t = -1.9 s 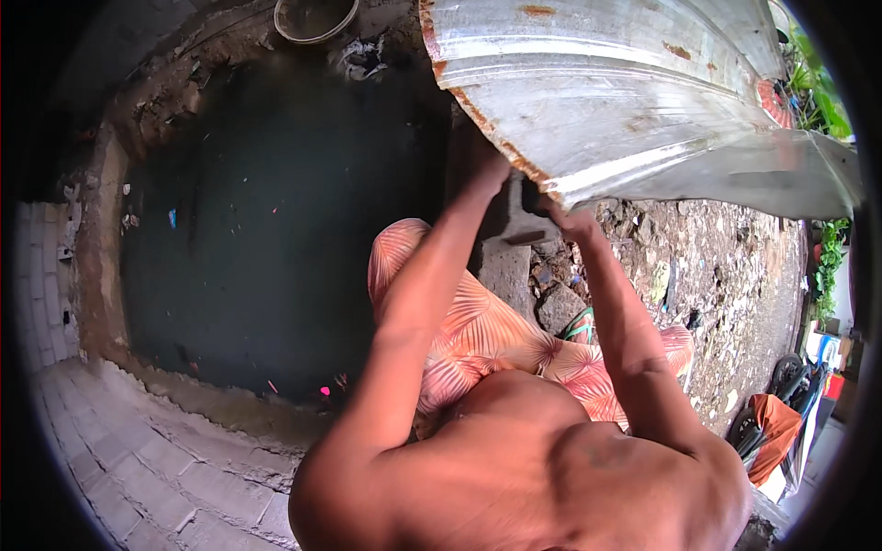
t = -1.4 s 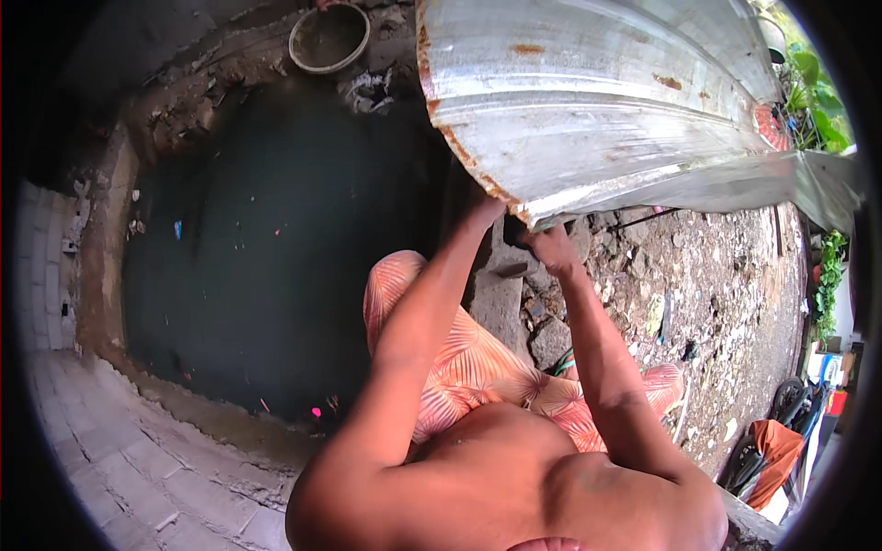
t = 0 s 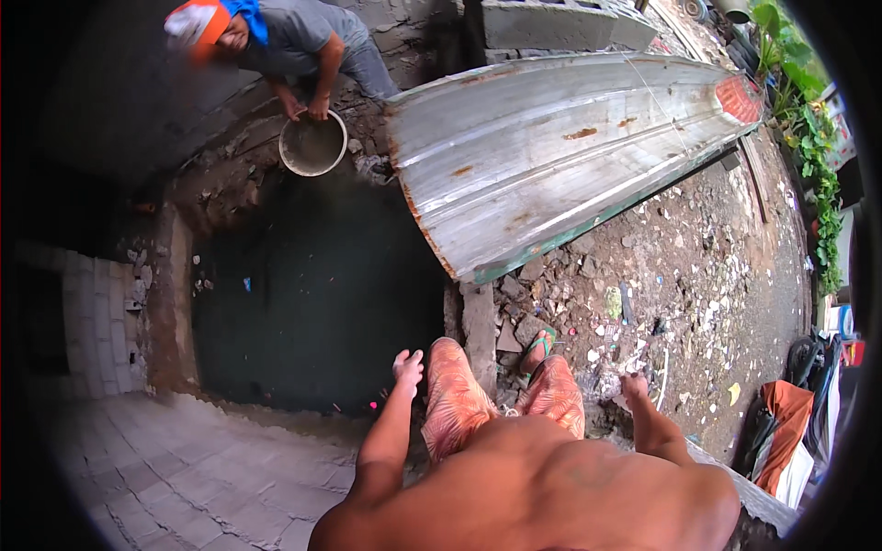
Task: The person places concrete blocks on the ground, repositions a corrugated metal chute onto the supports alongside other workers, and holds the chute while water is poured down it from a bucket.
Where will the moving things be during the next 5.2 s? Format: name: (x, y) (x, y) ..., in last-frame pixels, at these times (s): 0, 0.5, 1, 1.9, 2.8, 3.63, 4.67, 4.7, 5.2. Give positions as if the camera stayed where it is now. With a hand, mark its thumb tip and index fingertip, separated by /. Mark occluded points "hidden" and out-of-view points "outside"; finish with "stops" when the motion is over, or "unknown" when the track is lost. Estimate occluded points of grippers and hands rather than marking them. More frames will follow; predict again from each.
corrugated metal chute: (579, 152) (579, 152) (579, 152) (579, 152) (579, 152) (579, 152) (579, 152) (579, 152) (622, 125)
left hand: (421, 348)/(411, 346) (408, 375)/(406, 378) (427, 374)/(424, 374) (434, 364)/(428, 362) (425, 368)/(427, 374) (409, 364)/(400, 370) (429, 322)/(413, 315) (444, 317)/(421, 303) (468, 280)/(454, 269)
right hand: (621, 372)/(627, 373) (571, 343)/(581, 332) (601, 346)/(604, 343) (604, 355)/(606, 353) (609, 352)/(610, 349) (596, 351)/(599, 352) (596, 349)/(598, 351) (596, 349)/(599, 351) (587, 356)/(589, 359)

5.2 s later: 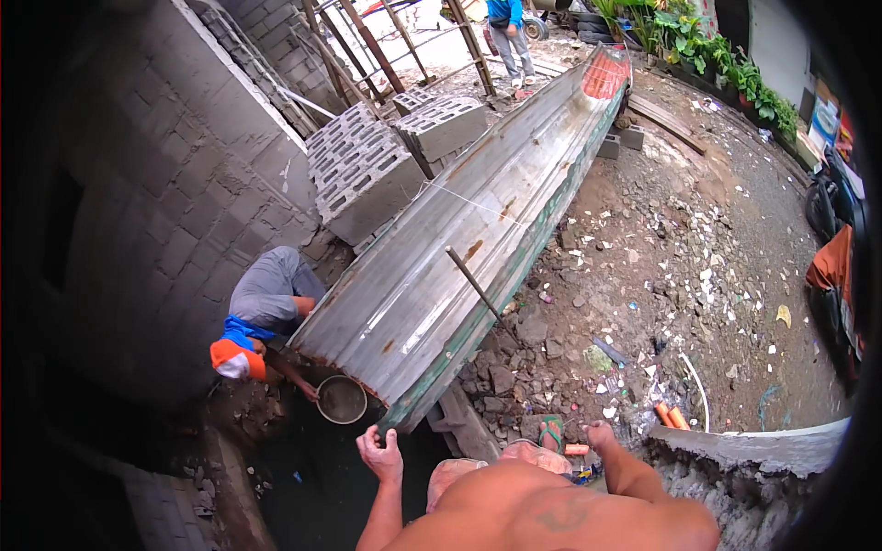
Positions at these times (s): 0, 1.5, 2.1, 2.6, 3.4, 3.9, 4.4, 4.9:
corrugated metal chute: (462, 241) (469, 240) (469, 240) (477, 238) (467, 240) (498, 195) stops
left hand: (391, 431)/(378, 427) (379, 420)/(375, 422) (379, 422)/(375, 423) (381, 418)/(378, 418) (370, 421)/(358, 424) (465, 413)/(461, 426) (579, 313)/(570, 318) (570, 281)/(561, 277)
right hand: (584, 423)/(590, 424) (584, 410)/(593, 409) (592, 421)/(598, 422) (589, 415)/(597, 416) (615, 423)/(619, 422) (627, 448)/(632, 448) (658, 452)/(659, 457) (676, 371)/(677, 375)

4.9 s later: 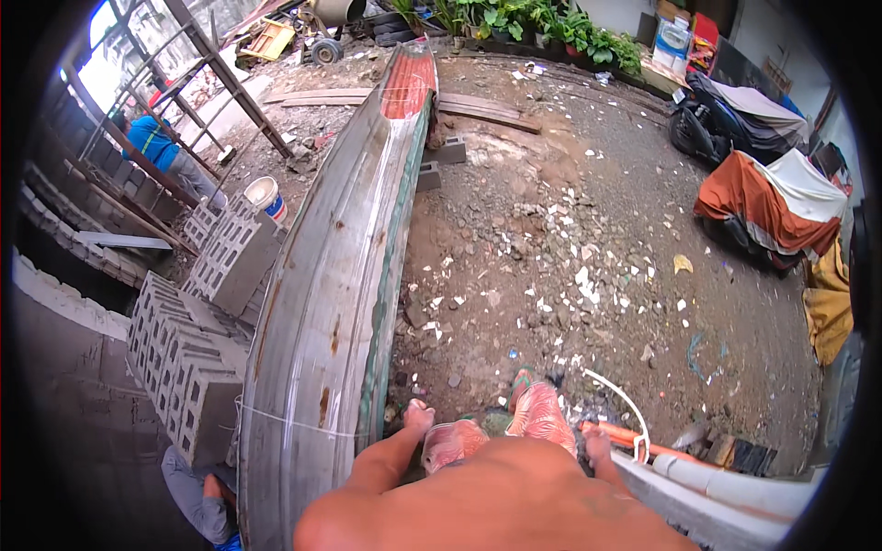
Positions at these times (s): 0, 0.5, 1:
left hand: (432, 407)/(422, 405) (459, 315)/(454, 329) (450, 275)/(448, 276)
right hand: (584, 428)/(586, 427) (612, 332)/(614, 333) (594, 305)/(594, 315)

